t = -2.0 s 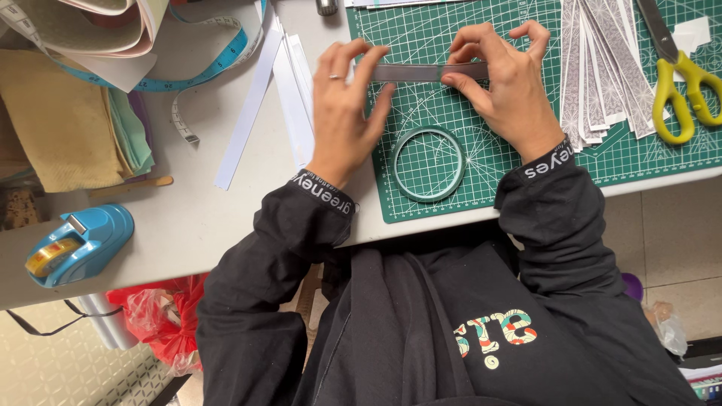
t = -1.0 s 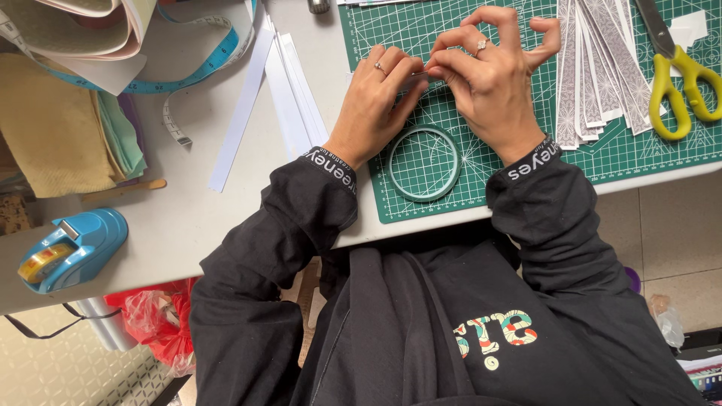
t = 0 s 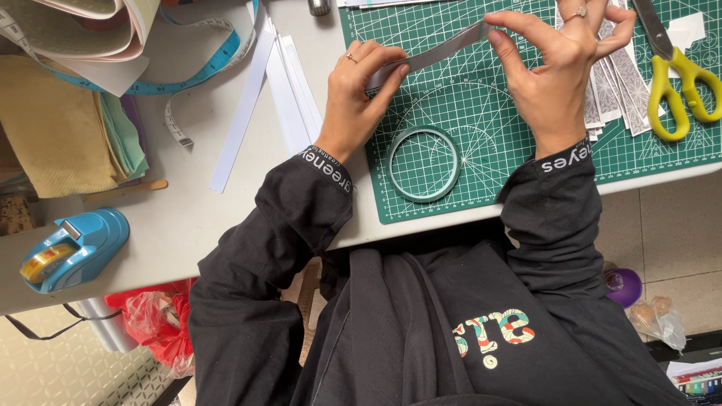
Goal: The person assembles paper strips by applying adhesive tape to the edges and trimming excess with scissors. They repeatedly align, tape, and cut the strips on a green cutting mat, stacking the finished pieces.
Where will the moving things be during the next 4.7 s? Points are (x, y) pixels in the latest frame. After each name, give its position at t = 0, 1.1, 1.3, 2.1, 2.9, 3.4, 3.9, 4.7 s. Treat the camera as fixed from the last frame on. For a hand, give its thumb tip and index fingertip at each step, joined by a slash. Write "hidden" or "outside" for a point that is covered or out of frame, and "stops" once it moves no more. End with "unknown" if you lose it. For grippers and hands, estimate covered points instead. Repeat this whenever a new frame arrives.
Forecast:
taped layered paper strip: (429, 58) (428, 63) (427, 59) (430, 54) (438, 61) (433, 24) outside outside
left hand: (406, 68)/(403, 59) (403, 71)/(404, 55) (399, 71)/(404, 47) (404, 82)/(407, 46) (404, 82)/(411, 74) (398, 51)/(392, 14) (367, 3)/outside (368, 11)/outside
right hand: (493, 40)/(491, 20) (486, 42)/(489, 39) (490, 34)/(492, 31) (481, 52)/(493, 31) (491, 46)/(499, 36) (522, 11)/outside unknown

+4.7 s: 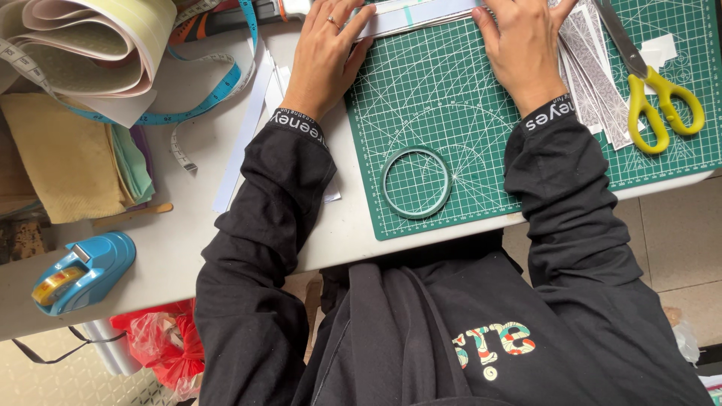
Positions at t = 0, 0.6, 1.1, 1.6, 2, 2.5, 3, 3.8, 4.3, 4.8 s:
taped layered paper strip: (426, 12) (425, 9) (383, 28) stops
gray patterned paper strip: hidden hidden hidden hidden (585, 51) (611, 39) (447, 125) stops
green tape roll: (416, 183) (416, 183) (416, 183) (416, 183) (416, 183) (416, 183) (416, 183) (416, 183) (416, 183) (437, 158)
left hand: (363, 39)/(370, 10) (383, 38)/(389, 3) (573, 297)/(581, 286) (524, 268)/(537, 254) (382, 104)/(387, 90) (388, 106)/(395, 90) (405, 148)/(401, 139) (514, 263)/(518, 249) (437, 189)/(411, 164) (408, 140)/(407, 121)

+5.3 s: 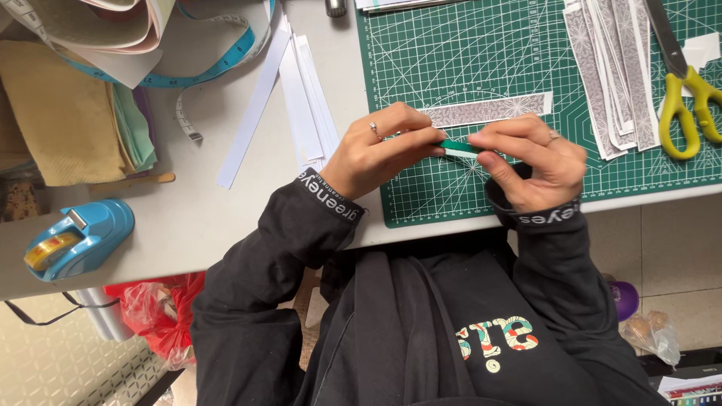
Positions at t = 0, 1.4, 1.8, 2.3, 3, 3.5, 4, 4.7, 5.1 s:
pale lavender paper strip: (255, 105) (264, 105) (261, 110) (380, 89) (472, 109) (463, 110) stops
green tape roll: (457, 148) (450, 188) stops
left hand: (436, 150)/(441, 128) (260, 118)/(255, 106) (253, 121)/(248, 103) (351, 100)/(353, 77) (466, 112)/(475, 99) (405, 132)/(401, 109) (400, 134)/(396, 124) stops
right hand: (475, 155)/(479, 136) (517, 146)/(521, 140) (509, 148)/(516, 139) (506, 143)/(521, 143) (530, 98)/(536, 86) (534, 104)/(538, 102) (535, 113)/(536, 106) (544, 115)/(540, 112) (537, 117)/(539, 109)

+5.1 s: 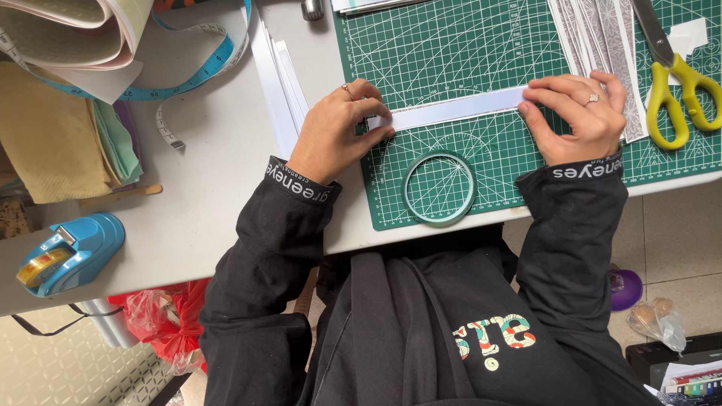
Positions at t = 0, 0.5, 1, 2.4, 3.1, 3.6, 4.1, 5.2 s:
green tape roll: (439, 187) (439, 187) (439, 187) (439, 187) (441, 188) (438, 174) (444, 167) (443, 168)
left hand: (391, 133)/(384, 122) (389, 128)/(386, 118) (385, 123)/(385, 116) (384, 119)/(384, 114) (445, 230)/(452, 203) (453, 215)/(462, 192) (458, 212)/(473, 187) (426, 125)/(431, 103)
right hand: (528, 109)/(530, 101) (529, 105)/(529, 97) (524, 101)/(528, 98) (530, 98)/(532, 94) (498, 151)/(506, 144) (480, 101)/(487, 101) (467, 79)/(465, 81) (461, 86)/(463, 83)

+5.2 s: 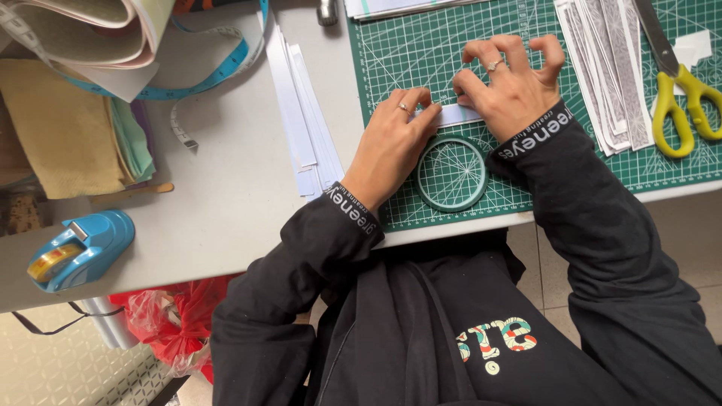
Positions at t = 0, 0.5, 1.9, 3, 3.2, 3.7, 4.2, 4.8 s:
yellow-handled scissors: (671, 72) (671, 72) (671, 72) (671, 72) (671, 72) (671, 72) (677, 70) (591, 151)
left hand: (432, 130)/(438, 109) (432, 133)/(435, 117) (430, 130)/(434, 114) (436, 128)/(435, 116) (439, 123)/(432, 115) (446, 120)/(456, 100) (447, 123)/(456, 117) (449, 118)/(453, 95)
right hand: (467, 93)/(469, 90) (476, 118)/(477, 109) (473, 123)/(466, 112) (489, 126)/(472, 109) (577, 102)/(576, 76) (692, 144)/(716, 125) (690, 125)/(710, 110) (644, 185)/(645, 143)

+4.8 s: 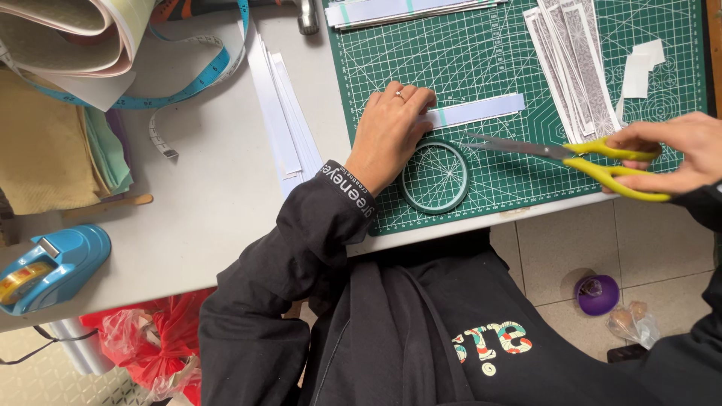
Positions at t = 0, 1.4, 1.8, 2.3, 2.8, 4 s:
yellow-handled scissors: (564, 153) (550, 134) (561, 128) (546, 118) (549, 120) (558, 127)
left hand: (429, 124)/(432, 102) (430, 119)/(435, 95) (428, 118)/(433, 94) (430, 116)/(433, 98) (429, 118)/(434, 97) (429, 114)/(451, 109)
right hand: (613, 185)/(611, 145) (597, 156)/(573, 136) (605, 152)/(581, 132) (587, 142)/(580, 112) (595, 142)/(590, 112) (601, 156)/(590, 121)

